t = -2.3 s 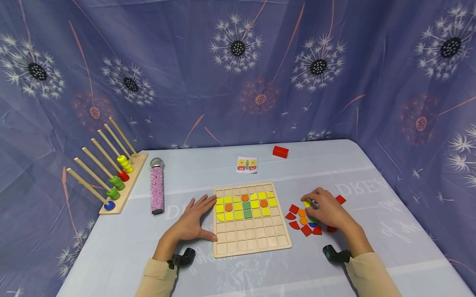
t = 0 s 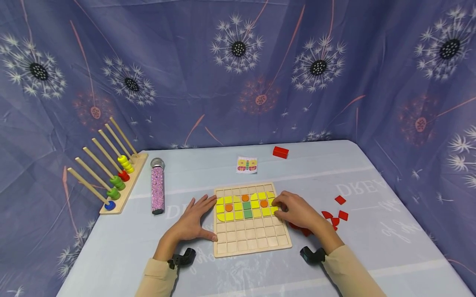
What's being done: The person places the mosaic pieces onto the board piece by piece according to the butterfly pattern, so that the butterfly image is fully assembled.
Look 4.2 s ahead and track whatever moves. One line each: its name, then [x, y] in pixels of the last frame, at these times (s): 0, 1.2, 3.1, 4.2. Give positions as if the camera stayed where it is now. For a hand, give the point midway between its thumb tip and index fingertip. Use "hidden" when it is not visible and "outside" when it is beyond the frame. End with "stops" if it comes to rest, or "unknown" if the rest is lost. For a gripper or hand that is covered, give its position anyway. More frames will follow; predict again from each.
right hand: [274, 212] [295, 213] [298, 219] [292, 220]

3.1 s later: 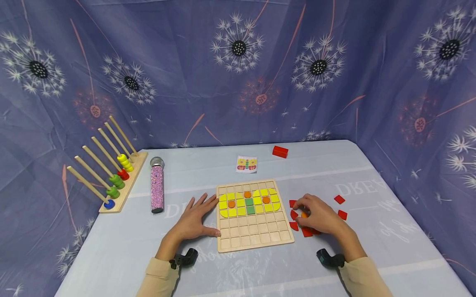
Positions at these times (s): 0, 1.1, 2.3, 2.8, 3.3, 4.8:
red quarter-circle tile: [294, 214] [291, 214] [289, 211] [270, 212] [248, 216] [223, 223]
right hand: [297, 219] [291, 219] [289, 217] [269, 216] [247, 220] [223, 226]

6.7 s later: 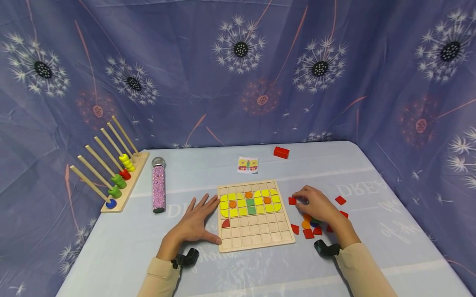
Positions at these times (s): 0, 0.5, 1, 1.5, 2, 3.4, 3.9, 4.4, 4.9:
red square tile: [292, 200] [292, 200] [276, 203] [254, 211] [240, 217] [235, 222] stops
right hand: [295, 204] [295, 203] [278, 205] [257, 213] [241, 221] [277, 205] [324, 192] [345, 201] [333, 200]

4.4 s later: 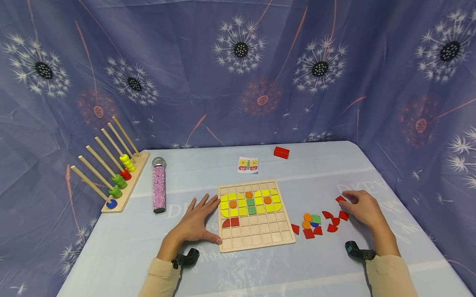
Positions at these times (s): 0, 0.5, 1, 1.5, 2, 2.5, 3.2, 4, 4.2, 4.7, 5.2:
red square tile: [341, 200] [331, 198] [303, 198] [274, 206] [252, 216] [243, 221] stops
green square tile: [316, 219] [316, 219] [316, 219] [316, 219] [316, 219] [316, 219] [316, 219] [316, 219] [316, 219] [315, 219] [308, 215]
right hand: [345, 201] [334, 200] [303, 201] [273, 209] [250, 218] [242, 225] [249, 221] [307, 216] [317, 219] [319, 222] [310, 219]

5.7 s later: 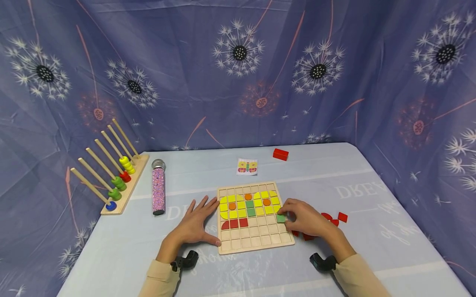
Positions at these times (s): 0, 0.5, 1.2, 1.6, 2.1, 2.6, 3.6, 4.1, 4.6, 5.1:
green square tile: [281, 219] [260, 219] [252, 221] stops
red square tile: [343, 217] [343, 217] [343, 217] [343, 217] [343, 217] [342, 217] [342, 217] [326, 214] [300, 217] [278, 219]
right hand: [283, 222] [263, 222] [253, 223] [254, 224] [270, 219] [318, 214] [345, 220] [329, 217] [302, 221] [278, 221]

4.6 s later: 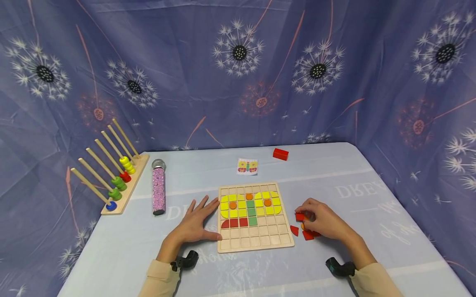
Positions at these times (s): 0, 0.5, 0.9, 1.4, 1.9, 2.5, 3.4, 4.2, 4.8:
red square tile: [300, 217] [278, 218] [266, 219] [261, 221] stops
red square tile: [308, 235] [308, 235] [308, 235] [308, 235] [308, 235] [308, 235] [306, 227] [281, 219] [270, 219]
right hand: [302, 221] [278, 221] [267, 222] [263, 224] [276, 220] [306, 232] [307, 232] [281, 224] [271, 224]

